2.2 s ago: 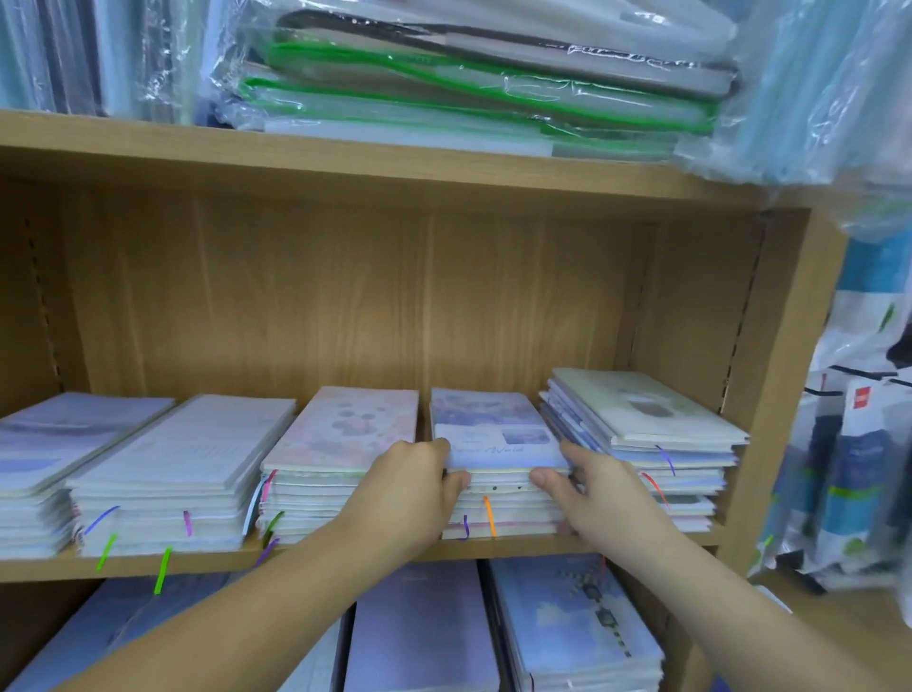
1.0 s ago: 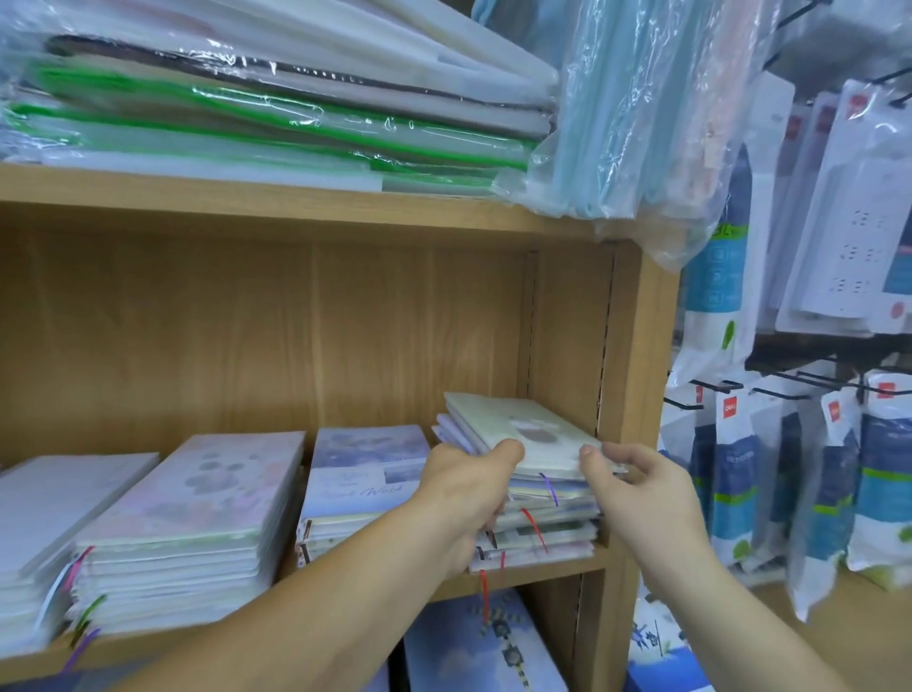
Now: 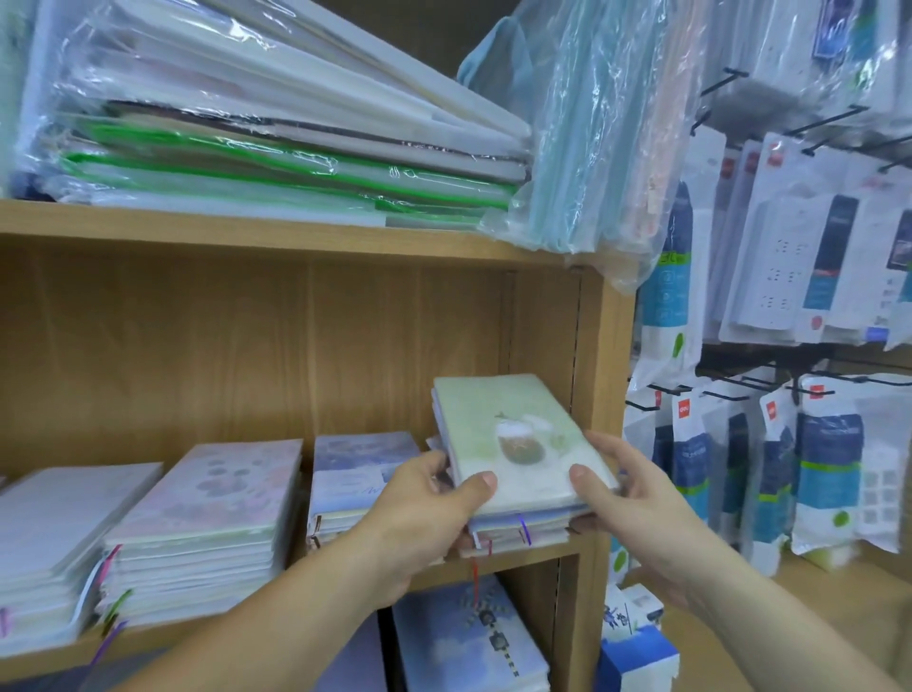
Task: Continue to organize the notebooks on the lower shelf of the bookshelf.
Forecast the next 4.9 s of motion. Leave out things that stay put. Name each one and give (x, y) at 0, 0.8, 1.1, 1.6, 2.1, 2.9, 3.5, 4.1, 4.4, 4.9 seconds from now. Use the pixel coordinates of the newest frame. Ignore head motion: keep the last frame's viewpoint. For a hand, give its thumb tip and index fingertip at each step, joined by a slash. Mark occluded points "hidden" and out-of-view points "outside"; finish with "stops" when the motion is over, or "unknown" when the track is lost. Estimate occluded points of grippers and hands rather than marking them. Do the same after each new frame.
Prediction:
bunch of notebooks with green teacup cover: (516, 444) (464, 434) (360, 415) (202, 397) (199, 435) (227, 412) (214, 448) (207, 462) stops
left hand: (493, 472)/(488, 469) (435, 487)/(430, 466) (291, 491)/(293, 411) (119, 477)/(60, 362) (122, 505)/(115, 413) (142, 491)/(150, 425) (122, 457)/(132, 493) (130, 556)/(138, 517) (138, 557)/(139, 509) (129, 512)/(136, 509)
right hand: (570, 468)/(576, 433) (508, 475)/(524, 412) (380, 501)/(424, 384) (233, 468)/(278, 340) (245, 489)/(254, 391) (265, 483)/(264, 397) (255, 448)/(261, 473) (218, 545)/(246, 494) (228, 541)/(244, 496) (221, 511)/(251, 507)

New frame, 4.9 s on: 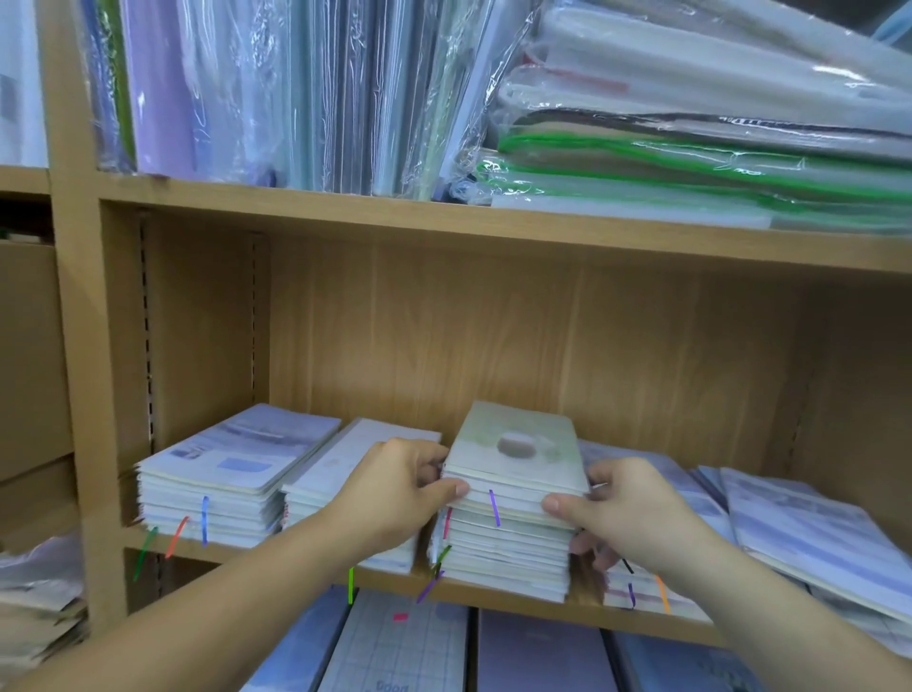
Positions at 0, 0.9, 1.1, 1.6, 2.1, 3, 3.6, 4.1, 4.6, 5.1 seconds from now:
bunch of notebooks with snowy mountain cover: (819, 537) (819, 537) (819, 537) (819, 537) (819, 537) (819, 537) (819, 537) (805, 533) (786, 515) (799, 517)
left hand: (468, 480)/(465, 476) (464, 499)/(408, 524) (460, 496)/(410, 521) (458, 557)/(426, 545) (461, 558)/(428, 561) (479, 486)/(438, 491) (483, 476)/(440, 474) (795, 580)/(771, 555) (831, 543)/(775, 537) (857, 578)/(804, 556)
right hand: (541, 500)/(560, 503) (546, 512)/(584, 559) (550, 510)/(585, 557) (538, 574)/(572, 593) (534, 582)/(570, 597) (559, 501)/(595, 525) (576, 479)/(601, 510) (874, 588)/(878, 567) (911, 577)/outside outside

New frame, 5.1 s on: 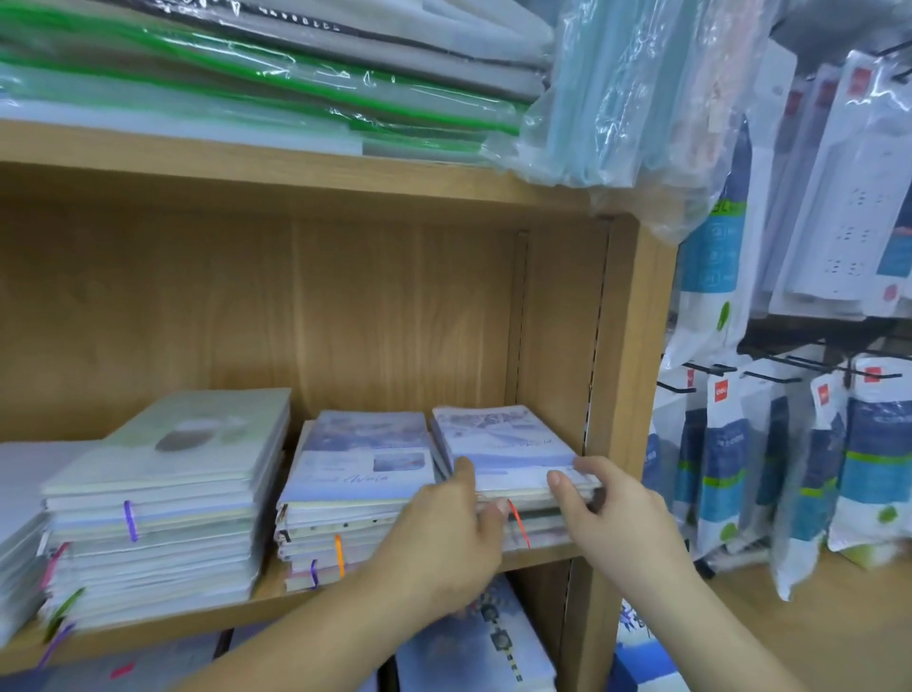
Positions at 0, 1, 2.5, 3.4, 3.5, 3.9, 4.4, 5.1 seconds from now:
bunch of notebooks with snowy mountain cover: (502, 444) (518, 478) outside outside outside outside outside outside
left hand: (500, 493)/(477, 483) (484, 497)/(476, 506) outside outside outside outside outside outside
right hand: (556, 471)/(571, 460) (594, 497)/(604, 481) outside outside outside outside outside outside

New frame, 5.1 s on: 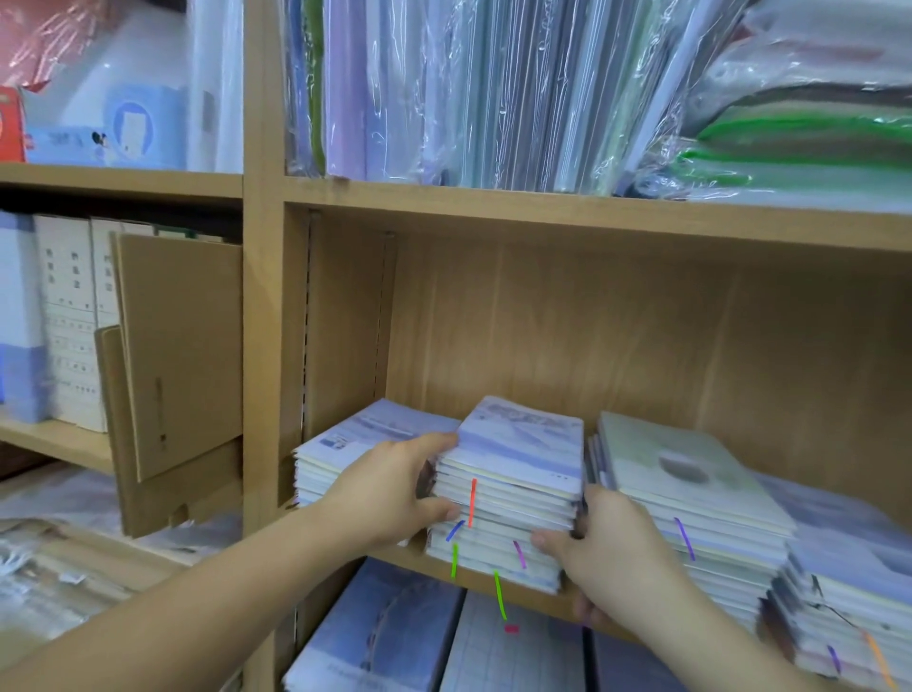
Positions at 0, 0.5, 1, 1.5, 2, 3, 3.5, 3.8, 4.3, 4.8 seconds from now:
bunch of notebooks with snowy mountain cover: (517, 444) (499, 438) stops
left hand: (459, 503)/(457, 424) (591, 532)/(575, 472) outside outside outside outside (892, 495)/(876, 403) (851, 504)/(827, 468) (893, 490)/(869, 379) (860, 491)/(845, 384)
right hand: (535, 532)/(557, 527) (615, 540)/(650, 563) outside outside outside outside outside outside outside outside

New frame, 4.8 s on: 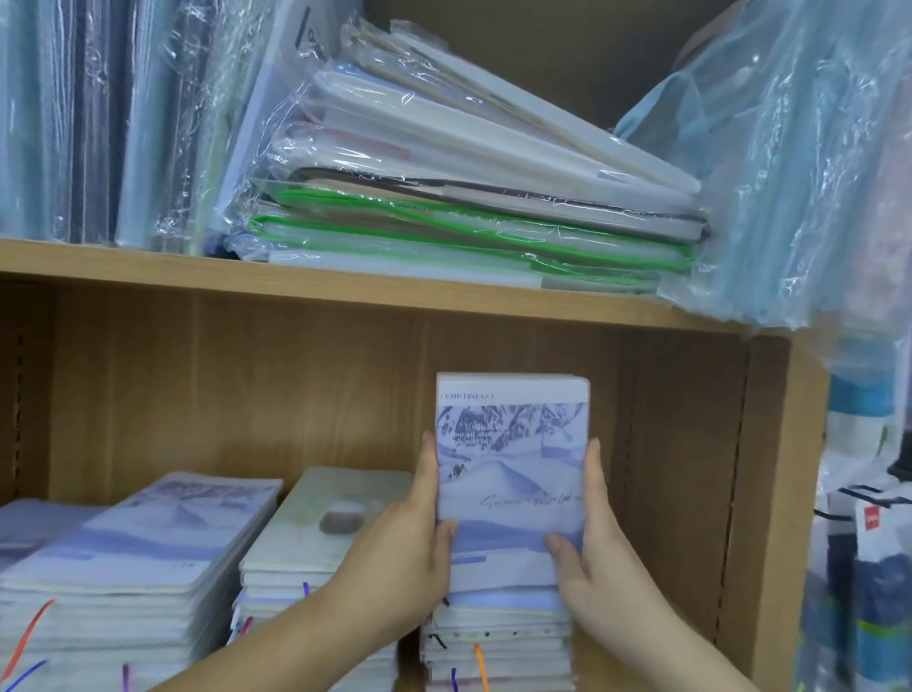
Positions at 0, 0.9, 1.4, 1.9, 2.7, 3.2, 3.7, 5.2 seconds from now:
bunch of notebooks with snowy mountain cover: (510, 482) (649, 538) (665, 644) (664, 643) (643, 605) (642, 602) (644, 603) (630, 598)
left hand: (454, 513)/(434, 420) (613, 585)/(619, 542) (619, 657)/outside outside (627, 678)/outside (625, 663)/(602, 688) (629, 655)/(607, 663) outside
right hand: (550, 533)/(603, 445) (722, 592)/(718, 526) (754, 654)/(723, 639) outside (709, 679)/(724, 673) (692, 665)/(731, 652) (699, 655)/(738, 650) (646, 660)/(651, 626)

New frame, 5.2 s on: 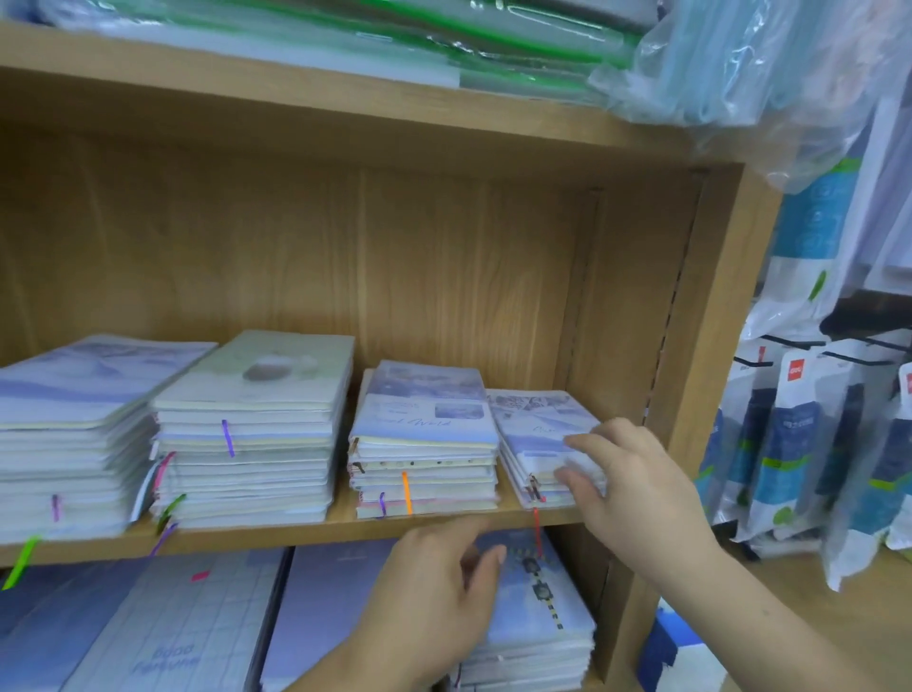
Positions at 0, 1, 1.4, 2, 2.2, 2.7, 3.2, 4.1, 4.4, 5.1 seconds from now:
left hand: (501, 554)/(514, 538) (356, 503)/(358, 520) (373, 501)/(370, 500) (363, 496)/(373, 506) (362, 497)/(365, 516) (354, 480)/(364, 507) (358, 486)/(364, 512) (355, 458)/(357, 478) (359, 455)/(362, 448) (353, 456)/(362, 465)
right hand: (557, 481)/(567, 456) (447, 503)/(485, 516) (447, 501)/(489, 509) (458, 499)/(485, 519) (457, 500)/(478, 522) (462, 484)/(489, 509) (461, 486)/(487, 521) (469, 444)/(478, 464) (473, 438)/(483, 459) (465, 445)/(474, 459)

